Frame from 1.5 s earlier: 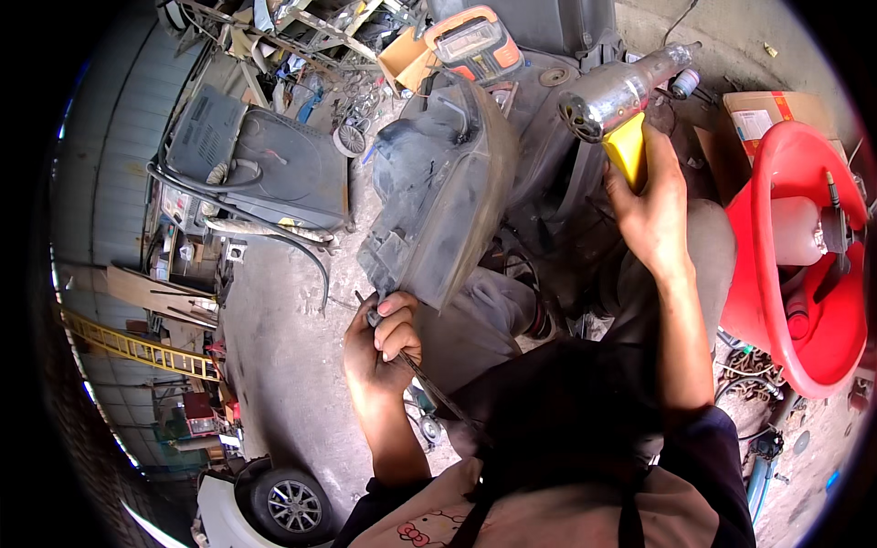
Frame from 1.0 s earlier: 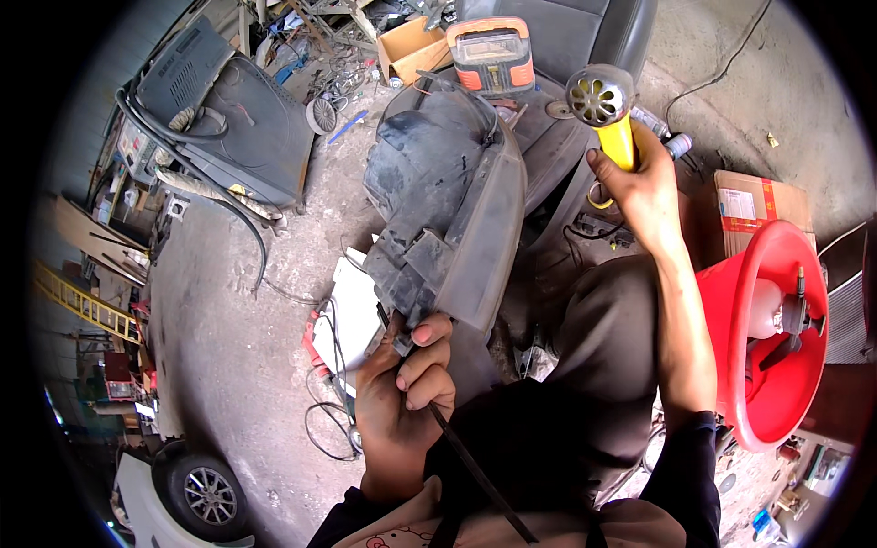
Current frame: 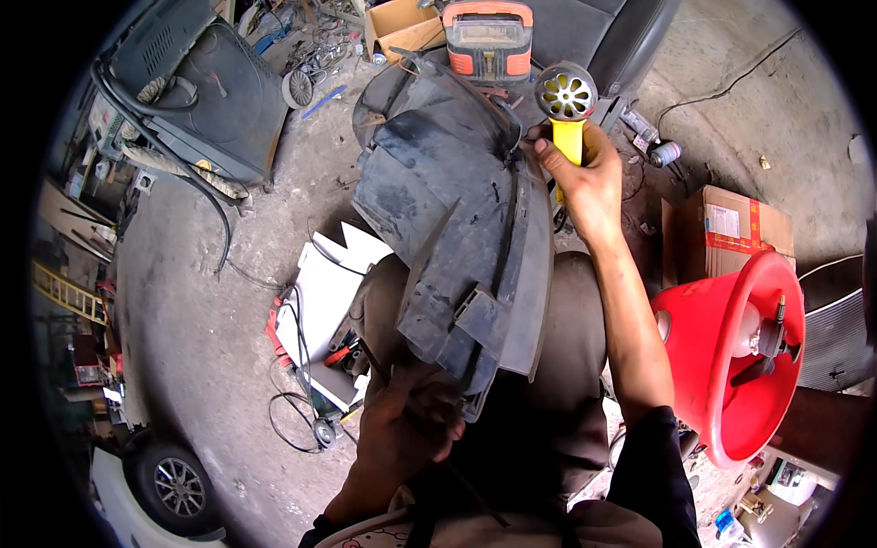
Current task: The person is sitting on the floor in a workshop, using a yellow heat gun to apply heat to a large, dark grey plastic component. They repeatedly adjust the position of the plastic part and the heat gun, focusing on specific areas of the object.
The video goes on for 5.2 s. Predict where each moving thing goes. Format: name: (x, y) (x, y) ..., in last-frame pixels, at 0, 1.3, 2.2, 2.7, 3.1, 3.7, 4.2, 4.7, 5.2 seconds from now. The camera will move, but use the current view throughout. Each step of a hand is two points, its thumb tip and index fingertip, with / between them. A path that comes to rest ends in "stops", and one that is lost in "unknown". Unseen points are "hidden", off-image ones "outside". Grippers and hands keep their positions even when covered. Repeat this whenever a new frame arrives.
yellow-handled heat gun: (566, 104) (544, 103) (587, 120) (594, 121) (583, 115) (519, 81) (506, 84) (578, 108) (620, 132)
dark grey plastic headlight housing: (456, 219) (457, 246) (469, 233) (472, 234) (492, 230) (484, 238) (486, 234) (490, 227) (482, 223)
thin black plastic welding rod: (428, 438) (445, 165) (451, 155) (449, 158) (450, 77) (412, 146) (416, 155) (412, 154) (391, 133)
left hand: (393, 360)/(443, 370) (462, 163)/(489, 130) (440, 152)/(483, 140) (433, 149)/(480, 140) (474, 95)/(460, 77) (456, 135)/(449, 156) (459, 148)/(453, 165) (452, 147)/(452, 165) (432, 138)/(431, 147)
right hand: (537, 143)/(547, 127) (525, 142)/(538, 123) (560, 144)/(578, 133) (563, 143)/(581, 132) (557, 145)/(573, 126) (508, 130)/(525, 108) (500, 133)/(521, 110) (553, 121)/(565, 103) (587, 154)/(593, 138)

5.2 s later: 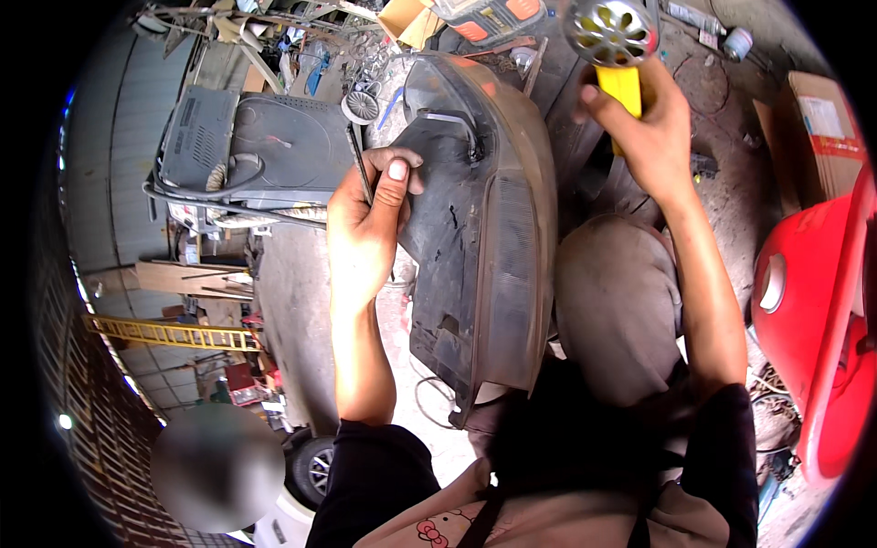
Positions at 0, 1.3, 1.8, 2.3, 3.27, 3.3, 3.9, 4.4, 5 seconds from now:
yellow-handled heat gun: (612, 44) (794, 103) (794, 118) (800, 175) (702, 181) (696, 177) (675, 170) (658, 173) (670, 166)
dark grey plastic headlight housing: (474, 226) (480, 251) stops
thin black plastic welding rod: (363, 175) (330, 167) (313, 158) (385, 117) (369, 88) (370, 85) (391, 47) (399, 47) (392, 57)
left hand: (399, 162)/(414, 164) (332, 164)/(332, 137) (284, 187)/(298, 153) (391, 115)/(415, 128) (380, 90)/(405, 104) (385, 88)/(405, 104) (420, 85)/(400, 101) (434, 82)/(403, 110) (419, 98)/(417, 114)
right hand: (584, 91)/(589, 66) (773, 275)/(770, 156) (770, 262)/(766, 168) (763, 327)/(785, 203) (701, 306)/(740, 208) (698, 304)/(737, 207) (682, 297)/(713, 208) (671, 297)/(691, 220) (677, 289)/(709, 203)

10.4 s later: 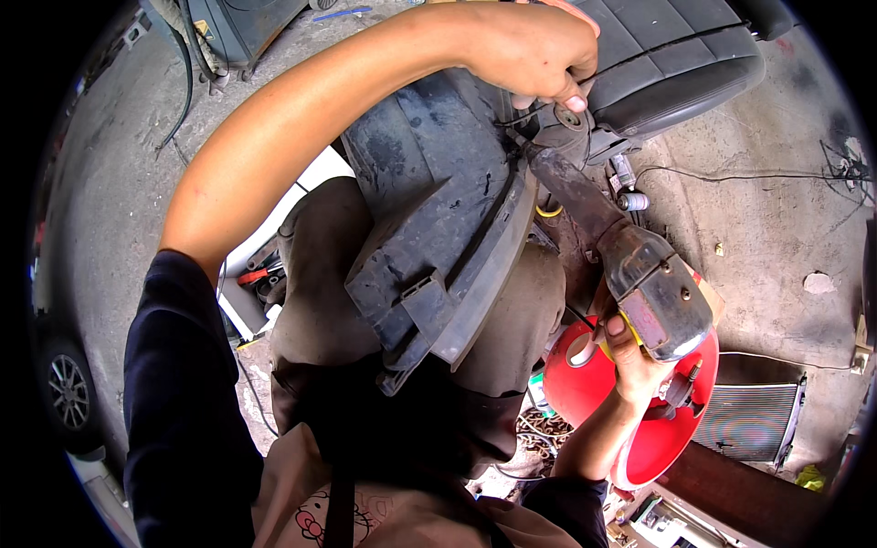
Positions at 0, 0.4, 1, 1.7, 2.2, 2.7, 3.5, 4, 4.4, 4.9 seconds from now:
thin black plastic welding rod: (608, 70) (608, 71) (606, 69) (606, 70) (598, 66) (596, 62) (595, 63) (628, 79) (611, 55) (583, 67)
left hand: (572, 108)/(548, 95) (570, 110)/(553, 95) (570, 107)/(550, 97) (566, 108)/(548, 92) (569, 102)/(550, 95) (568, 103)/(548, 99) (570, 100)/(537, 96) (623, 102)/(591, 93) (612, 75)/(580, 69) (603, 69)/(565, 66)

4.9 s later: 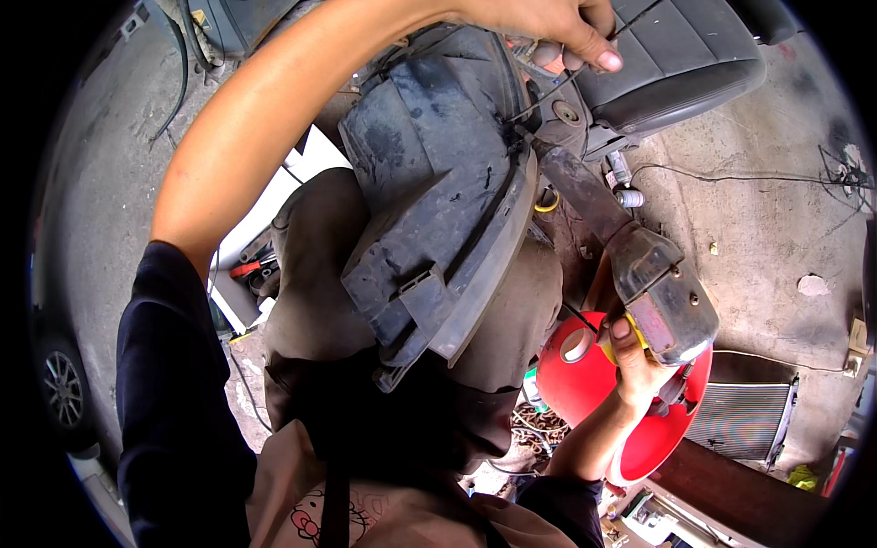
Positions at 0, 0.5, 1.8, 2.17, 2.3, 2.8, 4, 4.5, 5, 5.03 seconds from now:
yellow-handled heat gun: (645, 262) (645, 262) (650, 264) (662, 265) (663, 261) (662, 256) (670, 256) stops
thin black plastic welding rod: (589, 63) (579, 64) (564, 63) (557, 63) (552, 61) (546, 59) (539, 63) (537, 66) stops
left hand: (610, 66)/(572, 61) (604, 63)/(565, 60) (587, 51)/(557, 56) (579, 48)/(550, 56) (572, 44)/(545, 52) (567, 40)/(540, 50) (555, 36)/(534, 48) (553, 38)/(533, 50) (542, 32)/(529, 45) (541, 32)/(528, 45)
right hand: (607, 327)/(649, 285) (605, 333)/(655, 288) (603, 331)/(650, 291) (620, 332)/(658, 296) (621, 330)/(656, 297) (618, 329)/(658, 292) (629, 330)/(670, 290) stops

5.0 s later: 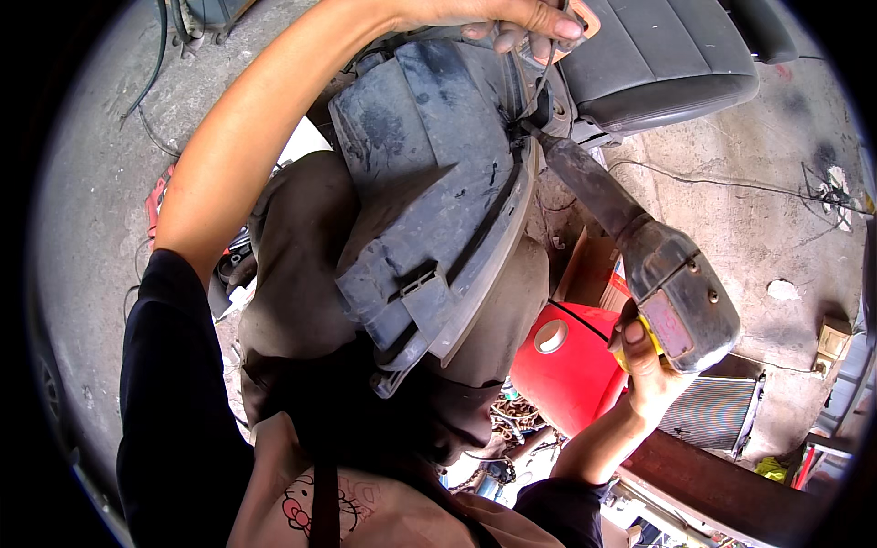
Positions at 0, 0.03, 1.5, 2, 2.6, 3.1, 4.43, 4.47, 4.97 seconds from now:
right hand: (623, 335)/(660, 291) (621, 335)/(661, 291) (626, 340)/(656, 295) (616, 330)/(659, 296) (621, 329)/(661, 294) (624, 330)/(661, 294) (638, 336)/(645, 303) stops

